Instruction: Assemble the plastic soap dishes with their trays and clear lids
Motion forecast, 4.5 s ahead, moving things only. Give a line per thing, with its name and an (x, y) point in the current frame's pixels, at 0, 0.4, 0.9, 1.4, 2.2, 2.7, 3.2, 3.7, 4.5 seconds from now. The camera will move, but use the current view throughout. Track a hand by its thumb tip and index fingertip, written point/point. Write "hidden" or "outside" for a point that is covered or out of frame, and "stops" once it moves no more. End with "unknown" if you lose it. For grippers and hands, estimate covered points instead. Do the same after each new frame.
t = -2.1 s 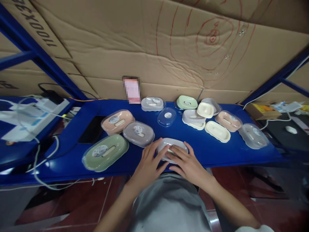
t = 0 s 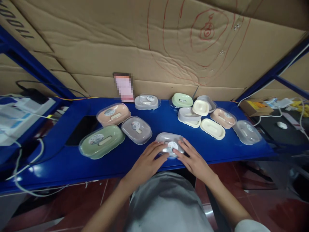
grey slotted soap dish insert: (169, 142) (168, 144) (168, 145) (165, 145) (166, 144) (166, 143) (159, 117) stops
clear lid with sticker: (170, 149) (168, 142) (168, 143) (166, 143) (166, 142) (166, 141) (159, 115) stops
grey slotted soap dish insert: (189, 115) (189, 115) (189, 115) (189, 115) (189, 115) (189, 115) (189, 116) (167, 142) (172, 139)
cream soap dish tray: (190, 122) (190, 122) (190, 122) (190, 122) (190, 122) (190, 122) (190, 122) (184, 136) (173, 148)
left hand: (164, 158)/(170, 155) (164, 154)/(169, 147) (165, 158)/(167, 153) (163, 158)/(164, 147) (163, 156)/(160, 148) (161, 155)/(162, 148) (152, 148)/(151, 137) (162, 158)/(166, 151) (167, 152)/(169, 143)
right hand: (180, 159)/(173, 150) (178, 156)/(172, 144) (178, 156)/(172, 146) (177, 155)/(169, 146) (175, 156)/(170, 144) (176, 154)/(171, 144) (181, 124)/(179, 114) (181, 150)/(183, 134) (181, 153)/(177, 145)

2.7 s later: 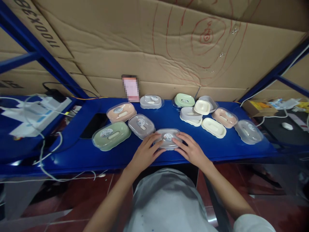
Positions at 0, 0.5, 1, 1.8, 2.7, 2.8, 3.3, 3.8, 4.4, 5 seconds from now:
grey slotted soap dish insert: (168, 139) (160, 114) stops
clear lid with sticker: (168, 137) (159, 112) stops
grey slotted soap dish insert: (191, 115) (190, 115) (169, 138) (174, 136) (166, 138) stops
cream soap dish tray: (192, 122) (191, 120) (185, 133) (174, 144) hidden hidden hidden hidden hidden hidden
clear lid with sticker: (152, 101) (152, 101) (152, 101) (152, 101) (152, 101) (152, 101) (152, 101) (152, 101) (151, 100) (167, 128)
left hand: (163, 149)/(164, 143) (155, 143)/(154, 133) (164, 153)/(168, 146) (169, 148)/(170, 139) (161, 149)/(162, 143) (161, 149)/(162, 143) (160, 148)/(162, 143) (160, 148)/(163, 143) (160, 150)/(162, 143) (159, 148)/(156, 133)
right hand: (177, 150)/(172, 140) (182, 122)/(180, 112) (182, 146)/(184, 131) (182, 149)/(178, 141) (216, 115)/(223, 106) (218, 118)/(227, 108) (224, 122)/(229, 112) (168, 105)/(165, 98) (158, 109)/(158, 97) (178, 137)/(173, 124)

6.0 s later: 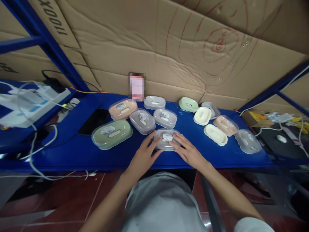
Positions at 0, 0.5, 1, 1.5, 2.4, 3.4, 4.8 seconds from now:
grey slotted soap dish insert: (167, 140) (166, 139) (168, 137) (178, 129) (174, 118) stops
clear lid with sticker: (167, 138) (166, 137) (168, 135) (178, 127) (174, 116) stops
grey slotted soap dish insert: (154, 102) (155, 103) (173, 112) (182, 116) (179, 116) (194, 128) (177, 143)
cream soap dish tray: hidden (155, 108) (171, 116) (181, 120) (168, 145) (164, 151) (169, 150)
green slotted soap dish insert: (189, 104) (189, 104) (189, 104) (189, 104) (189, 104) (199, 97) (205, 107)
left hand: (161, 149)/(162, 138) (160, 149)/(162, 138) (162, 146)/(163, 136) (166, 136)/(167, 127) (181, 133)/(182, 126) (158, 161)/(169, 153) (166, 156)/(171, 148)
right hand: (177, 151)/(169, 143) (160, 108)/(156, 104) (177, 114)/(179, 115) (186, 119)/(185, 116) (188, 121)/(185, 121) (198, 105)/(197, 100) (183, 154)/(178, 147)

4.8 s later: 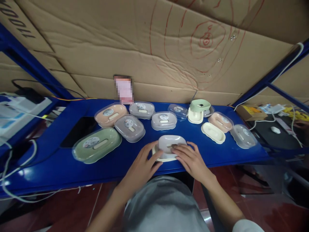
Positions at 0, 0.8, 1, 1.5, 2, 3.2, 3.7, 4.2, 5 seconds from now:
grey slotted soap dish insert: (172, 146) (166, 149) (165, 148) (165, 148) (164, 150) (166, 133) (170, 126) (157, 128) (157, 128)
clear lid with sticker: (178, 111) (179, 112) (181, 116) (183, 125) (165, 148) (166, 131) (171, 124) (157, 126) (157, 126)
cream soap dish tray: (196, 116) (196, 116) (196, 116) (196, 116) (196, 116) (196, 116) (200, 117) (192, 135) (176, 155)
left hand: (160, 162)/(164, 152) (160, 162)/(165, 156) (160, 161)/(164, 155) (158, 160)/(163, 154) (158, 159)/(157, 141) (158, 147)/(161, 133) (167, 144)/(167, 136) (167, 146)/(172, 134) (176, 169)/(182, 167)
right hand: (178, 158)/(172, 151) (184, 111)/(182, 107) (188, 117)/(189, 109) (181, 130)/(184, 118) (173, 162)/(162, 155) (171, 144)/(167, 130) (185, 119)/(184, 112) (193, 146)/(189, 146) (189, 126)/(186, 118)

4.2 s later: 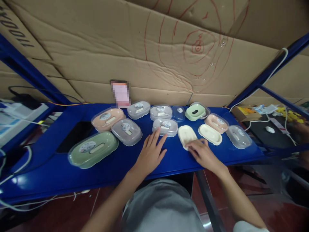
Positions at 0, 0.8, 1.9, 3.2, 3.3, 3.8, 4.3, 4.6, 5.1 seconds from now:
green slotted soap dish insert: (195, 112) (196, 113) (165, 156) (157, 156) (158, 155) (159, 157) (160, 158) (173, 155) (178, 124)
cream soap dish tray: (187, 137) (172, 157) (148, 162) hidden hidden hidden hidden hidden hidden
clear lid with sticker: (179, 113) (179, 113) (179, 113) (155, 154) (156, 152) (158, 155) (159, 155) (173, 153) (178, 122)
left hand: (164, 149)/(168, 136) (173, 171)/(179, 169) (152, 171)/(154, 156) (148, 169)/(147, 151) (148, 169)/(147, 151) (149, 170)/(148, 152) (149, 171)/(149, 154) (149, 170)/(149, 154) (149, 168)/(151, 158)
right hand: (189, 148)/(186, 148) (185, 128)/(182, 120) (165, 171)/(156, 163) (165, 167)/(155, 159) (166, 167)/(157, 158) (168, 167)/(157, 162) (167, 169)/(157, 163) (179, 166)/(171, 157) (201, 136)/(206, 127)

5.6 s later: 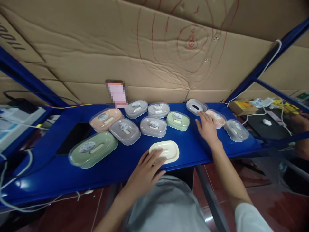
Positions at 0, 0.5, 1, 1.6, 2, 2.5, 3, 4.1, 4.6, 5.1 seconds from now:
cream soap dish tray: (164, 152) (162, 156) (162, 158) (161, 163) hidden hidden hidden hidden hidden hidden
grey slotted soap dish insert: (196, 107) (202, 126) (198, 131) (162, 154) (163, 155) (164, 157) (162, 157) (194, 118) stops
clear lid with sticker: hidden (197, 108) (197, 108) (197, 108) (198, 108) (199, 134) (163, 154) (194, 117) stops
left hand: (163, 170)/(167, 160) (158, 167)/(163, 163) (156, 168)/(162, 158) (158, 168)/(162, 158) (156, 168)/(162, 159) (157, 169)/(158, 153) (157, 168)/(154, 148) (155, 165)/(159, 157) (156, 165)/(160, 157) (157, 154)/(161, 145)
right hand: (196, 121)/(195, 115) (214, 128)/(212, 124) (198, 142)/(198, 135) (175, 163)/(168, 156) (186, 111)/(191, 105) (201, 143)/(202, 134) (169, 167)/(160, 157) (177, 130)/(176, 121) (207, 122)/(211, 115) (208, 117)/(215, 109)

